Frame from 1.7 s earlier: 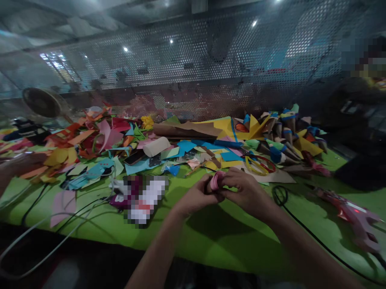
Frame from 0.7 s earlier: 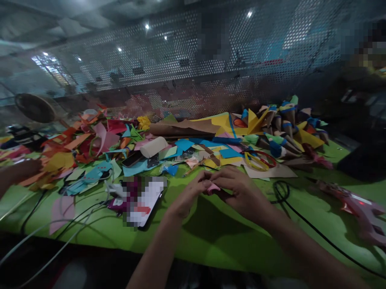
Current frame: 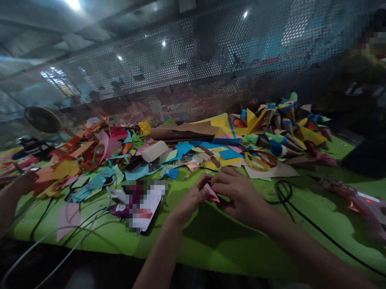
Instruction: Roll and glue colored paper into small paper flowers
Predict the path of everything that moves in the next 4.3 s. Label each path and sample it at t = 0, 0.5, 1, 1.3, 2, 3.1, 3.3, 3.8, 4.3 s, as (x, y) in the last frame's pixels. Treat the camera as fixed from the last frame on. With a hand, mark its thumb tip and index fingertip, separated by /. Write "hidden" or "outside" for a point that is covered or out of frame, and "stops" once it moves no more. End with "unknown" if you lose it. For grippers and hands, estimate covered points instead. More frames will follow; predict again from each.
rolled pink paper flower: (210, 192) (208, 181) (210, 182) (210, 185) (211, 185) (203, 184) stops
left hand: (209, 187)/(218, 180) (212, 183)/(214, 173) (218, 188)/(216, 177) (222, 193)/(215, 181) (207, 176)/(212, 180) (210, 187)/(208, 177) (208, 186)/(207, 176) (219, 191)/(213, 173) (214, 187)/(209, 171)
right hand: (213, 195)/(211, 199) (214, 186)/(212, 172) (212, 184)/(209, 179) (209, 186)/(207, 186) (210, 186)/(206, 189) (211, 190)/(204, 181) (212, 189)/(204, 180) (218, 197)/(202, 183) (219, 195)/(200, 181)

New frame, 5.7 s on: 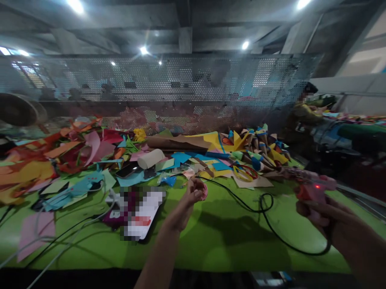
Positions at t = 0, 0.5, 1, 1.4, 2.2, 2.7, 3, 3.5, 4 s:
pink hot glue gun: (312, 185) (248, 190) (235, 197) (232, 196) (232, 195) (228, 195) (229, 194) (230, 195) (225, 193)
left hand: (202, 191)/(202, 187) (205, 192)/(204, 186) (208, 195)/(206, 187) stops
right hand: (301, 199)/(304, 196) (241, 203)/(238, 196) (232, 208)/(228, 194) (230, 208)/(225, 193) (228, 205)/(225, 194) (226, 206)/(224, 195) (230, 204)/(227, 204) (232, 205)/(230, 205) (227, 205)/(224, 196)

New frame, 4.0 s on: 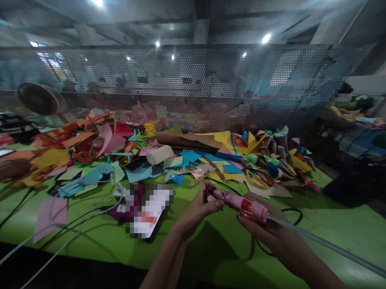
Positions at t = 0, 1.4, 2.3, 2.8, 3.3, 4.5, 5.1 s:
pink hot glue gun: (244, 205) (250, 207) (307, 202) (380, 223) (351, 223) stops
left hand: (224, 201)/(216, 190) (224, 199)/(214, 190) (221, 198)/(214, 189) (212, 192)/(207, 186) (215, 198)/(215, 189) (230, 206)/(217, 189) (231, 207)/(216, 189)
right hand: (242, 215)/(237, 204) (248, 214)/(246, 217) (277, 209)/(271, 209) (339, 213)/(351, 229) unknown

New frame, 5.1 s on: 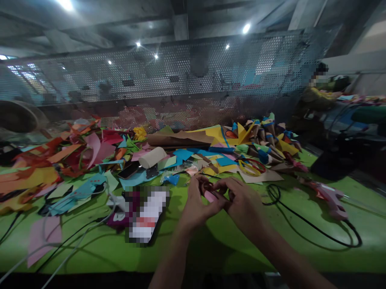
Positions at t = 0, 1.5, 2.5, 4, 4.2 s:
left hand: (223, 199)/(208, 183) (225, 198)/(211, 185) (223, 199)/(215, 184) (222, 197)/(215, 180) (223, 198)/(216, 180)
right hand: (216, 191)/(215, 189) (217, 187)/(216, 190) (216, 187)/(214, 190) (209, 185)/(209, 186) (208, 188)/(207, 188)

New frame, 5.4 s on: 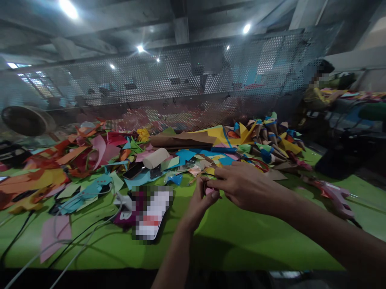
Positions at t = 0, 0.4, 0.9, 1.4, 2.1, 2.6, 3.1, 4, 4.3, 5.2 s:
pink hot glue gun: (334, 194) (334, 194) (334, 194) (334, 194) (334, 194) (334, 194) (341, 193) (310, 181) (258, 192) (248, 194)
left hand: (219, 189)/(212, 185) (218, 189)/(212, 184) (220, 190)/(212, 185) (220, 191)/(208, 180) (214, 190)/(206, 179) (210, 192)/(206, 181) (211, 191)/(204, 178) (214, 192)/(208, 181) (216, 193)/(209, 181) (218, 194)/(211, 182)
right hand: (223, 187)/(211, 186) (224, 188)/(212, 190) (223, 189)/(212, 190) (219, 183)/(223, 185) (221, 185)/(225, 188) (327, 196)/(330, 196) (328, 199)/(341, 207) (296, 193)/(283, 196) (254, 205)/(242, 197) (243, 204)/(239, 201)

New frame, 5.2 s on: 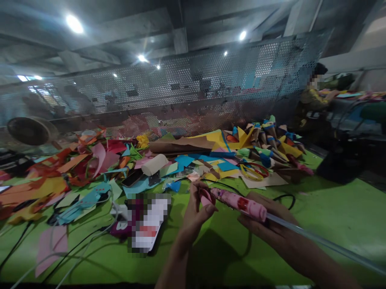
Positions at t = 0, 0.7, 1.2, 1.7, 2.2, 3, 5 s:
pink hot glue gun: (241, 204) (240, 203) (242, 206) (238, 205) (238, 205) (238, 204) (341, 206)
left hand: (214, 203)/(207, 189) (214, 203)/(208, 189) (213, 202)/(207, 189) (214, 203)/(207, 187) (213, 202)/(206, 187) (213, 202)/(205, 187) (208, 199)/(201, 184)
right hand: (240, 213)/(236, 209) (239, 213)/(238, 214) (244, 218)/(242, 216) (240, 216)/(243, 220) (239, 214)/(240, 218) (239, 213)/(238, 214) (340, 198)/(351, 205)

